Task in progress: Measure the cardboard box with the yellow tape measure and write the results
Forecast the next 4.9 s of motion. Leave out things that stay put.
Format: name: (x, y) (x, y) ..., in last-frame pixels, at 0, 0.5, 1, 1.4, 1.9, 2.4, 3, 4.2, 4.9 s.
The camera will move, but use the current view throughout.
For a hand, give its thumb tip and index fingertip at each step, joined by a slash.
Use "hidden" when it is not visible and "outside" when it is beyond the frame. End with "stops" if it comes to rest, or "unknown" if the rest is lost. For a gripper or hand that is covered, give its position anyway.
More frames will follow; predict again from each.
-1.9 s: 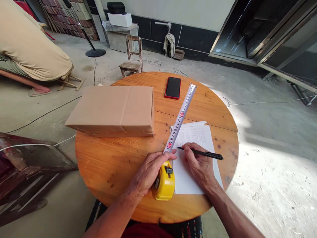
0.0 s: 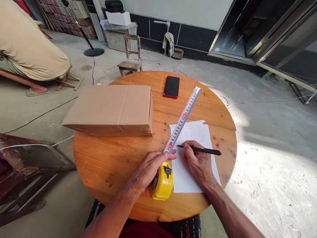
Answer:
yellow tape measure: (162, 182) (162, 182) (162, 182) (162, 181) (163, 183) (163, 183) (157, 193) (79, 225) (65, 210)
black pen: (200, 149) (199, 150) (199, 150) (207, 150) (207, 161) (195, 161) stops
left hand: (168, 152)/(176, 155) (168, 152)/(176, 155) (169, 152)/(177, 155) (170, 152)/(178, 156) (170, 154)/(178, 160) (170, 155)/(177, 161) (162, 160)/(173, 165) (91, 178)/(109, 188) (86, 161)/(99, 171)
right hand: (185, 144)/(182, 148) (185, 144)/(182, 148) (185, 144)/(183, 149) (193, 140)/(189, 138) (197, 148)/(191, 137) (208, 160)/(195, 146) (210, 169)/(201, 157) (148, 136)/(144, 117) (144, 127)/(129, 116)

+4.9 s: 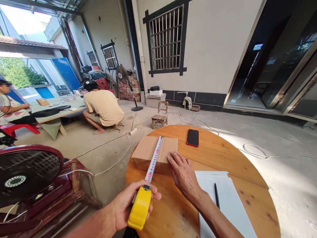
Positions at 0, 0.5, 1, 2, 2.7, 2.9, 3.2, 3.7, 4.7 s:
yellow tape measure: (140, 208) (141, 208) (121, 194) (110, 193) (88, 221) (88, 187) (100, 171) (100, 174) (93, 234)
brown cardboard box: (155, 155) (155, 155) (155, 155) (156, 169) stops
left hand: (151, 181)/(155, 189) (151, 182)/(155, 191) (123, 170)/(128, 174) (120, 166)/(123, 173) (121, 189)/(118, 207) (119, 177)/(113, 190) (124, 168)/(117, 176) (122, 168)/(122, 167) (120, 196)/(121, 216)
right hand: (176, 167)/(168, 158) (176, 167)/(168, 158) (179, 167)/(180, 154) (178, 161)/(181, 154) (182, 170)/(187, 155) (188, 173)/(191, 158) (193, 172)/(191, 158) (187, 174)/(183, 164) (174, 179)/(173, 145)

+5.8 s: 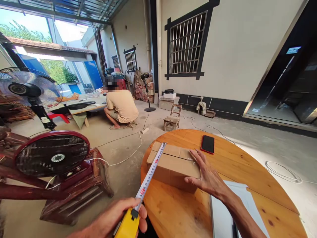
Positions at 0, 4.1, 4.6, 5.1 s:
yellow tape measure: (128, 225) outside outside outside
brown cardboard box: (174, 167) (175, 156) stops
black pen: (234, 228) (258, 224) hidden hidden
left hand: (140, 199)/(145, 216) (205, 230)/outside (219, 221)/(226, 237) (216, 218)/(221, 226)
right hand: (186, 178)/(191, 152) (262, 233)/(251, 223) unknown

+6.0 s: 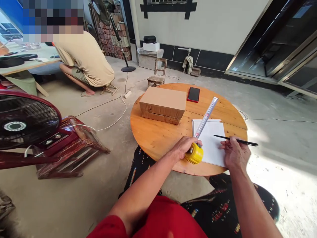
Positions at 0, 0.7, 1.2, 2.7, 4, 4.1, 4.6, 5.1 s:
yellow tape measure: (195, 153) (196, 152) (197, 153) (194, 147) stops
black pen: (236, 140) (240, 141) (242, 142) (228, 133) (217, 135) stops
left hand: (199, 141)/(203, 145) (201, 137)/(205, 144) (200, 138)/(205, 145) (196, 133)/(202, 139) stops
right hand: (231, 137)/(232, 138) (236, 139)/(234, 137) (238, 139)/(235, 137) (211, 130)/(209, 130) (205, 132)/(202, 134) stops

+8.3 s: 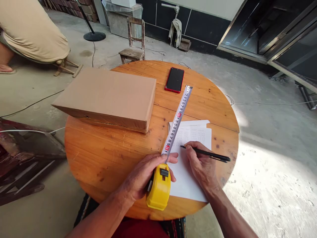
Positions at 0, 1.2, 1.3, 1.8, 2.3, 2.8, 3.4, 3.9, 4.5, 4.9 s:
yellow tape measure: (159, 188) (159, 187) (159, 188) (160, 187) (160, 186) (161, 188) (125, 236) (37, 144) (27, 194) (21, 185)
brown cardboard box: (108, 100) (108, 100) (108, 100) (108, 100) (108, 100) (108, 100) (108, 100) (109, 104) (116, 134) (122, 135)
black pen: (206, 153) (207, 153) (207, 152) (216, 153) (213, 153) (190, 154) stops
left hand: (166, 155)/(178, 161) (166, 155)/(178, 160) (166, 155)/(178, 159) (167, 155)/(178, 162) (168, 156)/(178, 161) (170, 161)/(179, 162) (136, 184)/(157, 186) (7, 117)/(47, 109) (30, 161)/(41, 158) (10, 153)/(47, 144)
right hand: (189, 147)/(186, 148) (190, 145)/(188, 148) (190, 145)/(187, 148) (197, 143)/(194, 145) (202, 142)/(200, 134) (214, 167)/(205, 151) (201, 185)/(199, 166) (137, 107)/(149, 100) (147, 164)/(157, 139) (155, 165)/(167, 141)

